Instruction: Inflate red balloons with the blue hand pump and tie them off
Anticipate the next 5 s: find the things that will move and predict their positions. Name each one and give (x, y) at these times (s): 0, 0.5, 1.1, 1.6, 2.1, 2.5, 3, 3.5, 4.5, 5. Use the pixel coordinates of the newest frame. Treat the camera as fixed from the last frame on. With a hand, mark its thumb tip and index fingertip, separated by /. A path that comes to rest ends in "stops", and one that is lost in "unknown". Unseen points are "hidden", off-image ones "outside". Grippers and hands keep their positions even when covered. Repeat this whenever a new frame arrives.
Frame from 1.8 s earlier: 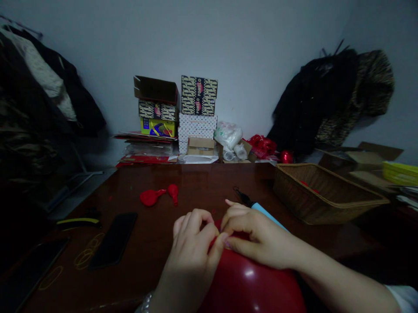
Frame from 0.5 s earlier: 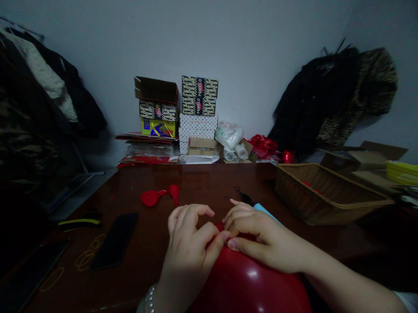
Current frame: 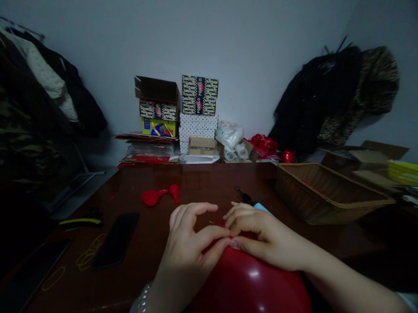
large inflated red balloon: (251, 282) (253, 283) (252, 283) (251, 285) (247, 285) (243, 287) (239, 280) (239, 281) (240, 286) (241, 283)
left hand: (221, 235)/(228, 233) (216, 233)/(230, 231) (213, 252)/(224, 252) (231, 267)/(221, 276) (223, 248)/(209, 258) (216, 250)/(201, 271) (214, 227)/(222, 212) (221, 238)/(224, 218) (216, 234)/(222, 234) (221, 238)/(224, 242)
right hand: (233, 244)/(232, 249) (236, 256)/(236, 255) (237, 250)/(235, 254) (239, 243)/(241, 246) (237, 245)/(238, 247) (234, 247)/(236, 249) (233, 237)/(235, 243) (231, 237)/(232, 243) (222, 245)/(222, 240) (233, 224)/(223, 221)

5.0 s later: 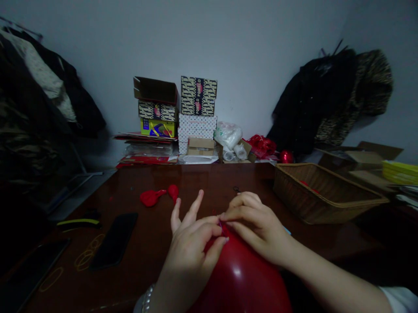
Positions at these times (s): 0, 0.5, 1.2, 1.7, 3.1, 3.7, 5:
left hand: (219, 236)/(223, 240) (223, 238)/(227, 241) (217, 238)/(222, 238) (217, 236)/(221, 239) (220, 236)/(221, 236) (214, 235)/(227, 236) (206, 239)/(215, 242)
right hand: (231, 223)/(221, 220) (234, 234)/(230, 235) (239, 246)/(255, 245) (229, 228)/(216, 220) (227, 247)/(226, 242) (227, 243)/(228, 241) (225, 247)/(226, 244)

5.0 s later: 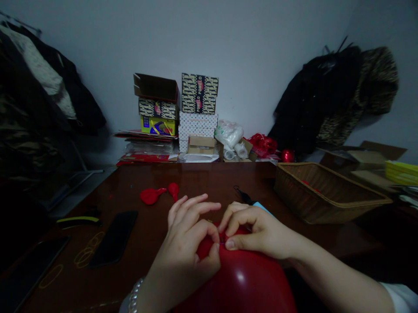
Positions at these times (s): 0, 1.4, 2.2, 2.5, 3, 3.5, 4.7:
large inflated red balloon: (240, 282) (233, 276) (219, 246) (220, 228) (232, 212) (264, 201) (355, 161)
left hand: (206, 240)/(215, 244) (209, 230)/(213, 227) (173, 206)/(169, 204) (178, 206)/(172, 186) (217, 251)/(208, 194) (300, 247)/(330, 217) outside
right hand: (227, 250)/(228, 247) (218, 236)/(216, 233) (285, 280)/(257, 209) (260, 258)/(264, 202) (263, 259)/(295, 205) (343, 256)/outside outside

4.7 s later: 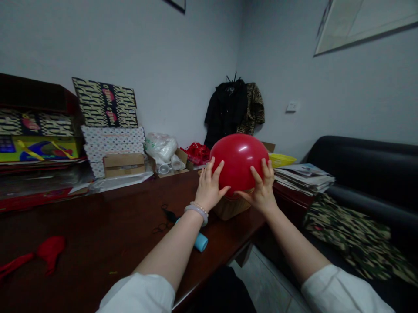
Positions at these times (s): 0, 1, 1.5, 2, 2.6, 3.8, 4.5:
large inflated red balloon: (239, 164) (235, 176) (233, 181) stops
small red balloon: (52, 251) (52, 251) (52, 251) (52, 251) (52, 251) (52, 251) (113, 275)
left hand: (229, 186)/(224, 162) (228, 192)/(222, 170) (219, 199)/(212, 179) (170, 232)/(174, 229) (37, 295)/(47, 275) outside/(0, 282) (1, 312)/(27, 299)
right hand: (240, 190)/(254, 168) (243, 188)/(256, 170) (229, 198)/(239, 180) (173, 231)/(173, 209) (92, 275)/(99, 245) (72, 299)/(84, 267) (71, 301)/(70, 279)

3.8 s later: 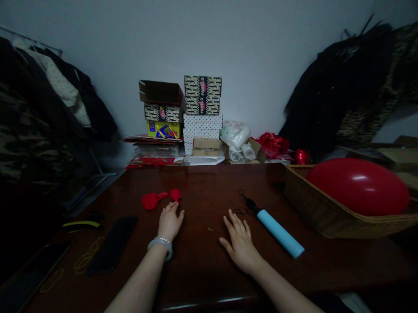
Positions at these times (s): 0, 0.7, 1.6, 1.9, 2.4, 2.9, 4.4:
small red balloon: (175, 195) (209, 228) (220, 245) (219, 236) (202, 228) (193, 234) (160, 228)
blue hand pump: (272, 226) (272, 226) (272, 226) (272, 226) (272, 226) (272, 226) (229, 233)
left hand: (183, 211)/(181, 203) (215, 228)/(219, 226) (224, 258)/(229, 234) (217, 239)/(227, 271) (214, 233)/(219, 229) (209, 232)/(217, 229) (165, 220)/(169, 210)
right hand: (223, 238)/(225, 218) (233, 242)/(230, 224) (226, 238)/(225, 236) (232, 231)/(229, 231) (223, 256)/(215, 254) (230, 256)/(217, 245) (240, 248)/(231, 226)

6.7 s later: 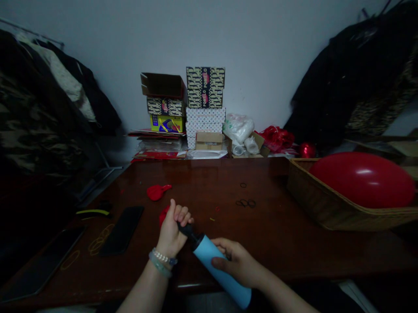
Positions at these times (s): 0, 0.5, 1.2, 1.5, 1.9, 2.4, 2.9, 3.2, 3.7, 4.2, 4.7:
small red balloon: (163, 216) (166, 214) (162, 214) (161, 212) (160, 219) (161, 221) (155, 213) (128, 199) (132, 205) (142, 202) (119, 201)
blue hand pump: (210, 254) (208, 258) (208, 246) (209, 242) (209, 244) (209, 235) (200, 226) (195, 229) (202, 220) (200, 220) (201, 214)
left hand: (176, 200)/(176, 218) (178, 200)/(179, 211) (169, 199)/(174, 213) (174, 200)/(174, 210) (170, 201)/(173, 218) (171, 202)/(178, 213) (166, 194)/(167, 210) (155, 194)/(152, 206) (158, 194)/(157, 209) (166, 193)/(170, 210) (148, 189)/(148, 204)
right hand: (212, 264)/(206, 249) (209, 288)/(205, 258) (212, 271)/(209, 238) (213, 263)/(212, 233) (215, 266)/(211, 236) (218, 248)/(214, 224) (210, 246)/(206, 220) (206, 249)/(204, 223) (216, 236)/(212, 217) (211, 233)/(208, 216) (215, 230)/(213, 212)

